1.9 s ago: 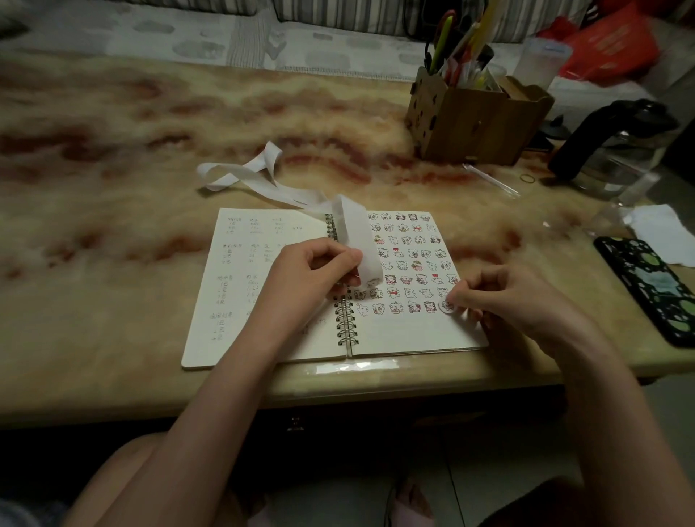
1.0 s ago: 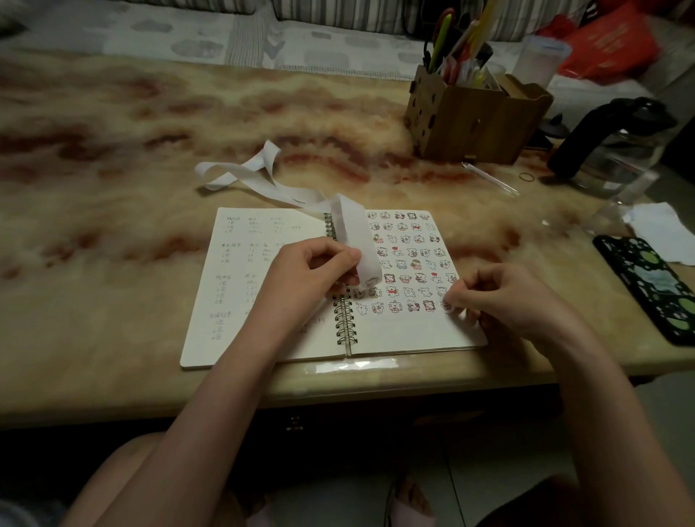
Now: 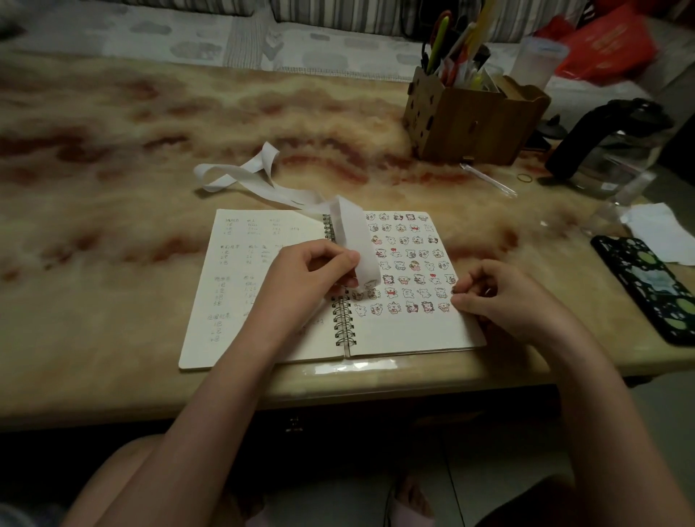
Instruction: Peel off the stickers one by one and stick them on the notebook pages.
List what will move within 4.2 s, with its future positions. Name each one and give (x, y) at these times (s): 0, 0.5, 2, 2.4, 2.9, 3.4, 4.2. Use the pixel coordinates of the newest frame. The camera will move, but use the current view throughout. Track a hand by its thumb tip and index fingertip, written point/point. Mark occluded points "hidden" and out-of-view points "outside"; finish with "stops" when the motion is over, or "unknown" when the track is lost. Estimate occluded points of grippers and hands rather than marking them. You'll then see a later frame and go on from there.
long white sticker backing strip: (352, 225) (351, 225) (368, 224) (358, 222) (368, 226) (357, 224) (357, 224)
round cartoon sticker: hidden hidden (379, 264) (379, 267) (378, 271) (445, 290) (462, 305)
left hand: (355, 254)/(362, 263) (354, 254)/(360, 264) (358, 235)/(372, 256) (369, 257)/(375, 261) (370, 257)/(375, 267) (362, 256)/(366, 266) (361, 257)/(367, 264)
right hand: (449, 299)/(458, 293) (449, 304)/(458, 292) (384, 263)/(389, 254) (385, 265)/(384, 258) (380, 271)/(386, 270) (446, 288)/(448, 288) (460, 301)/(464, 306)

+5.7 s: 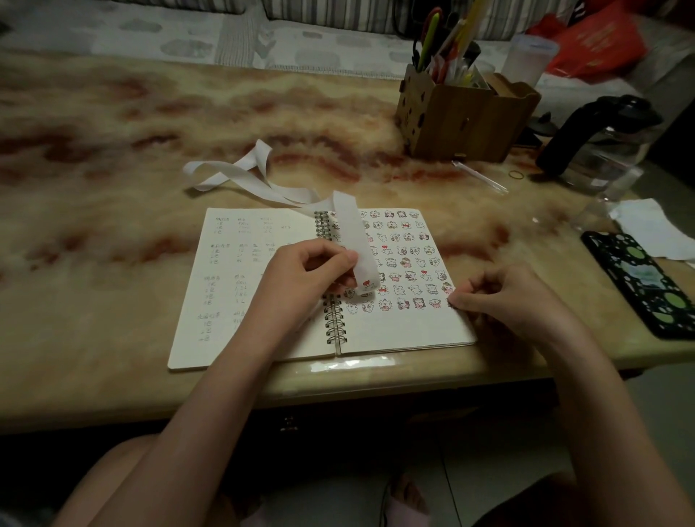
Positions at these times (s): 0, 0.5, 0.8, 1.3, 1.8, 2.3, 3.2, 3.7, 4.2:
cartoon sticker with red heart: (366, 284) (366, 285) (366, 284) (365, 285) (364, 275) (368, 268) (365, 270) (355, 303) (354, 323)
left hand: (353, 254)/(359, 261) (353, 255)/(358, 264) (352, 254)/(358, 263) (353, 254)/(359, 264) (346, 242)/(352, 253) (349, 239)/(360, 255) (357, 256)/(364, 261) (347, 248)/(351, 257) (347, 249)/(352, 257)
right hand: (448, 300)/(458, 300) (456, 296)/(466, 288) (442, 288)/(464, 289) (441, 301)/(462, 292) (408, 255)/(412, 252) (371, 268)/(372, 262) (367, 268)/(372, 268) (358, 301)/(361, 303) (357, 315)/(358, 319)

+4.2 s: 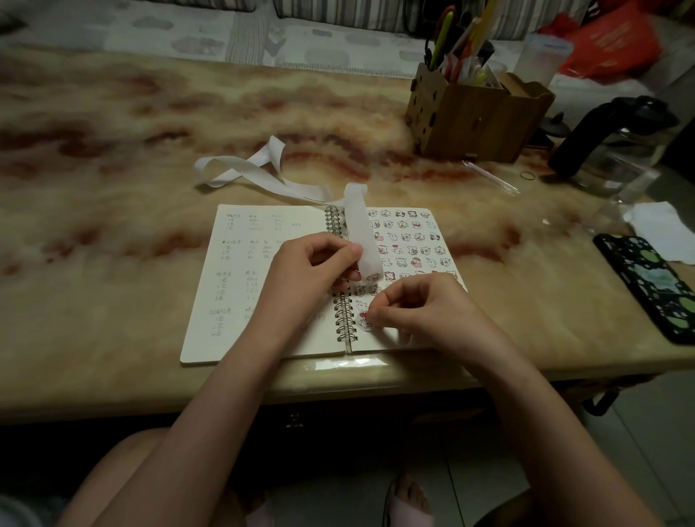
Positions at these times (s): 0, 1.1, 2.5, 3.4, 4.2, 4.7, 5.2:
round cartoon sticker: (372, 278) (373, 279) (374, 271) (374, 264) (375, 268) (387, 312) (383, 321)
right hand: (368, 313)/(369, 317) (362, 319)/(370, 320) (383, 263)/(391, 258) (376, 261)/(379, 254) (382, 265)/(385, 267) (390, 305)/(394, 307) (387, 315)/(389, 318)

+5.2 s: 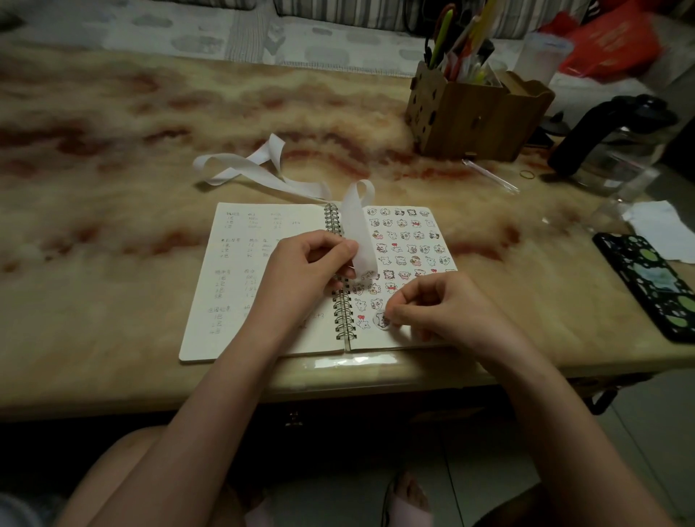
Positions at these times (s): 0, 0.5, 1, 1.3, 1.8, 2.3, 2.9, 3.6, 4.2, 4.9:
long white sticker backing strip: (353, 214) (353, 214) (354, 215) (353, 214) (353, 214) (353, 212) (363, 206) (378, 214) (357, 210) (357, 211)
round cartoon sticker: (369, 276) (369, 276) (369, 276) (370, 276) (370, 276) (370, 272) (380, 266) (382, 269) (400, 293) (399, 318)
round cartoon sticker: hidden hidden hidden hidden hidden hidden (386, 284) (382, 289) (373, 279) (373, 279)
left hand: (354, 242)/(360, 254) (354, 242)/(360, 252) (355, 242)/(361, 252) (356, 242)/(362, 251) (355, 242)/(361, 252) (353, 236)/(360, 244) (373, 252)/(376, 261) (375, 256)/(381, 262) (359, 246)/(364, 254) (358, 245)/(365, 254)
right hand: (385, 314)/(387, 316) (384, 315)/(386, 318) (383, 316)/(385, 320) (374, 315)/(386, 315) (370, 317)/(390, 302) (385, 265)/(390, 256) (384, 262)/(386, 253) (384, 269)/(388, 267) (402, 289)/(405, 291) (399, 310)/(401, 314)

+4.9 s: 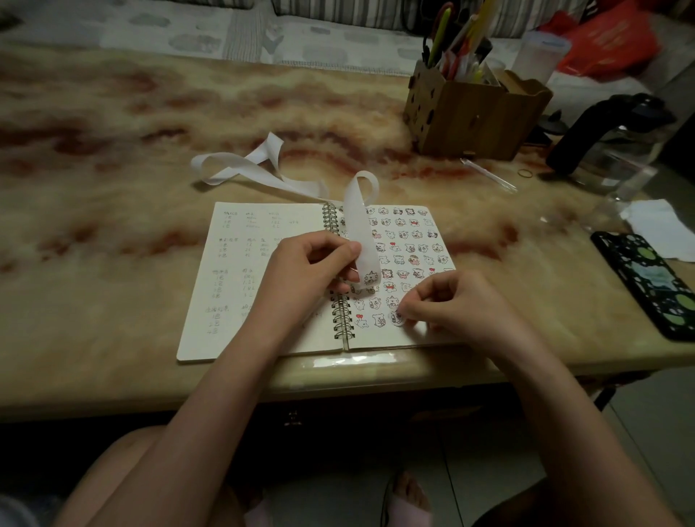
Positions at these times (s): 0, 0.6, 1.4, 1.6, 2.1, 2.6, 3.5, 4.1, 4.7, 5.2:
long white sticker backing strip: (355, 210) (355, 210) (355, 209) (356, 209) (354, 208) (360, 207) (371, 203) (378, 217) (366, 216) (366, 217)
round cartoon sticker: (371, 278) (371, 277) (371, 276) (372, 276) (373, 274) (378, 273) (387, 264) (380, 268) (417, 305) (416, 314)
round cartoon sticker: hidden hidden hidden hidden hidden hidden (388, 282) (382, 286) (373, 281) (372, 282)
left hand: (356, 244)/(363, 253) (356, 244)/(363, 253) (357, 244)/(364, 253) (357, 244)/(364, 253) (357, 241)/(361, 250) (362, 240)/(367, 246) (379, 256)/(385, 257) (373, 256)/(378, 264) (362, 250)/(367, 256) (362, 250)/(367, 256)
right hand: (398, 309)/(399, 313) (395, 312)/(400, 315) (391, 301)/(410, 295) (388, 306)/(411, 297) (395, 316)/(408, 298) (381, 272)/(387, 268) (388, 262)/(391, 257) (385, 269)/(390, 268) (418, 300)/(420, 303) (417, 309)/(420, 311)

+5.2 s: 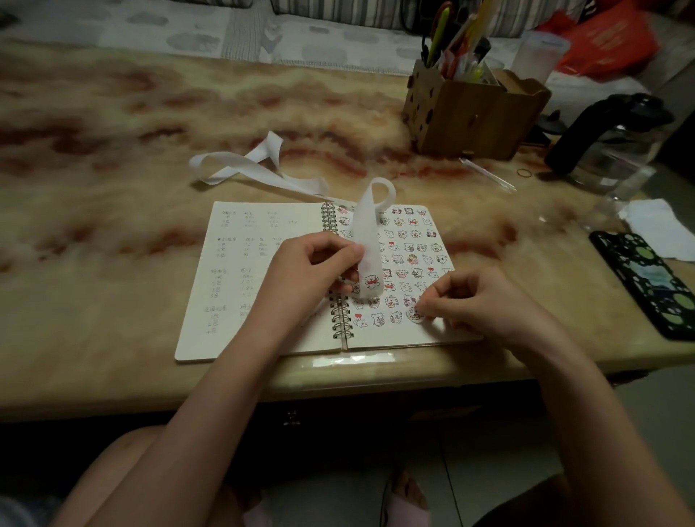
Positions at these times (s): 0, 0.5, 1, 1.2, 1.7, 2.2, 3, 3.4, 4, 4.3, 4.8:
round cartoon sticker: (371, 281) (371, 281) (371, 280) (372, 281) (372, 280) (372, 280) (375, 275) (384, 267) (387, 265) (389, 266) (398, 258)
left hand: (361, 249)/(366, 256) (362, 248)/(366, 256) (360, 249)/(365, 256) (360, 248)/(365, 255) (361, 248)/(366, 256) (361, 248)/(366, 255) (364, 244)/(369, 249) (373, 246)/(380, 258) (380, 258)/(385, 260) (380, 256)/(384, 262) (369, 251)/(371, 260)
right hand: (416, 309)/(419, 311) (414, 310)/(417, 311) (409, 311)/(416, 311) (407, 314)/(418, 313) (411, 301)/(423, 297) (406, 302)/(421, 297) (382, 272)/(389, 264) (390, 263)/(390, 256) (390, 266)/(391, 263) (391, 265)/(395, 264) (401, 260)/(404, 262)

